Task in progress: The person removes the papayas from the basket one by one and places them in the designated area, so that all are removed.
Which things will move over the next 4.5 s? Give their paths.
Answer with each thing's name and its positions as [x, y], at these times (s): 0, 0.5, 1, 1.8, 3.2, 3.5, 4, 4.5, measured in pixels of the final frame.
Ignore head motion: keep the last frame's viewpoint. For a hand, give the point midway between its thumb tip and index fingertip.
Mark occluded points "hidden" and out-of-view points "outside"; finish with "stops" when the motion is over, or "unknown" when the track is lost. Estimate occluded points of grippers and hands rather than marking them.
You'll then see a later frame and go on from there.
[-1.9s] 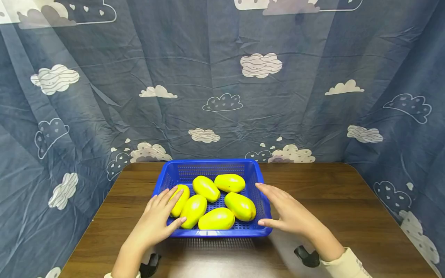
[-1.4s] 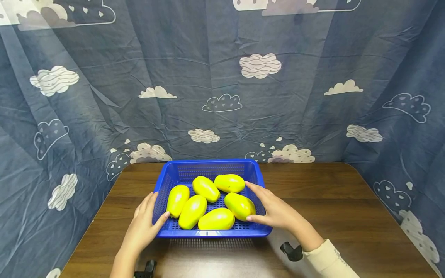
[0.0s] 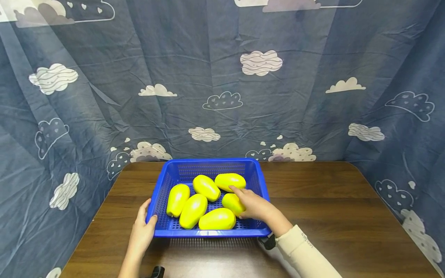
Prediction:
yellow papaya: [235, 205] [233, 202] [233, 196] [243, 187] [280, 184] [279, 188] stops
right hand: [241, 201] [242, 200] [241, 195] [250, 189] [286, 185] [286, 188] stops

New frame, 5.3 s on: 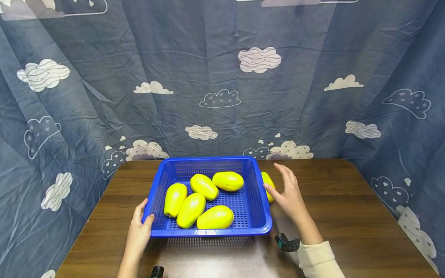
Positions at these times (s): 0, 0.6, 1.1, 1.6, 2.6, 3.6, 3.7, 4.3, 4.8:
yellow papaya: [216, 218] [216, 218] [216, 218] [216, 218] [215, 219] [213, 210] [214, 207] [219, 191] [236, 178]
right hand: [275, 175] [244, 189] [230, 199] [225, 203] [226, 215] [225, 206] [225, 204] [234, 190] [251, 181]

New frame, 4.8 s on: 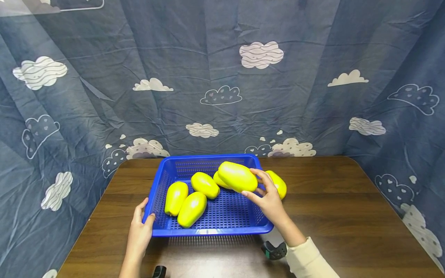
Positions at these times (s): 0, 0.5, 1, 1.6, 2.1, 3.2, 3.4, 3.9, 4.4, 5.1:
yellow papaya: [238, 177] [263, 167] [288, 168] [294, 178] [293, 185] stops
right hand: [252, 180] [277, 173] [299, 174] [305, 182] [303, 187] [305, 180] [305, 176] [298, 165] [275, 151] [240, 158]

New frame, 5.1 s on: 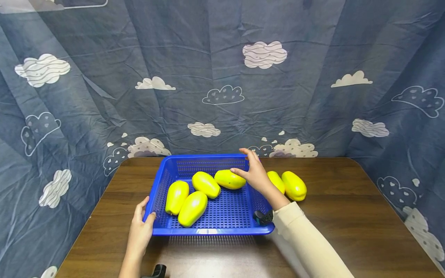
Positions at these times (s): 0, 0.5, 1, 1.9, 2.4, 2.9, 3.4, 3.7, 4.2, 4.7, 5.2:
yellow papaya: [230, 179] [230, 179] [229, 179] [228, 179] [226, 174] [228, 169] [229, 167] [232, 165] [240, 160] [253, 158] [271, 158]
right hand: [242, 159] [234, 166] [235, 171] [236, 176] [235, 171] [237, 166] [238, 165] [241, 164] [250, 160] [263, 158] [281, 158]

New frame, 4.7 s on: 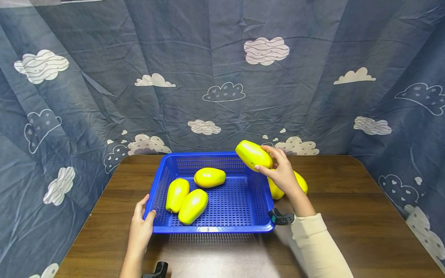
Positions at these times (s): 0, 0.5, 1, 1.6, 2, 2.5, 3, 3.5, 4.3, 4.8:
yellow papaya: [254, 156] [272, 156] [292, 160] [312, 172] [317, 180] [317, 185] [318, 185] [325, 182] [329, 188] [329, 188]
right hand: [264, 156] [282, 156] [301, 161] [321, 172] [325, 179] [326, 185] [327, 183] [327, 178] [320, 162] [304, 150]

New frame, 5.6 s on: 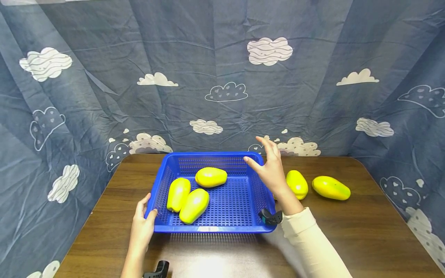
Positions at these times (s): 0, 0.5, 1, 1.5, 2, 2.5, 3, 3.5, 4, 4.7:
yellow papaya: [211, 177] [211, 177] [211, 177] [211, 177] [211, 177] [211, 177] [210, 178] [206, 174] [206, 167] [218, 154]
right hand: [256, 148] [239, 155] [226, 160] [220, 171] [219, 174] [219, 176] [219, 176] [215, 171] [217, 165] [230, 154]

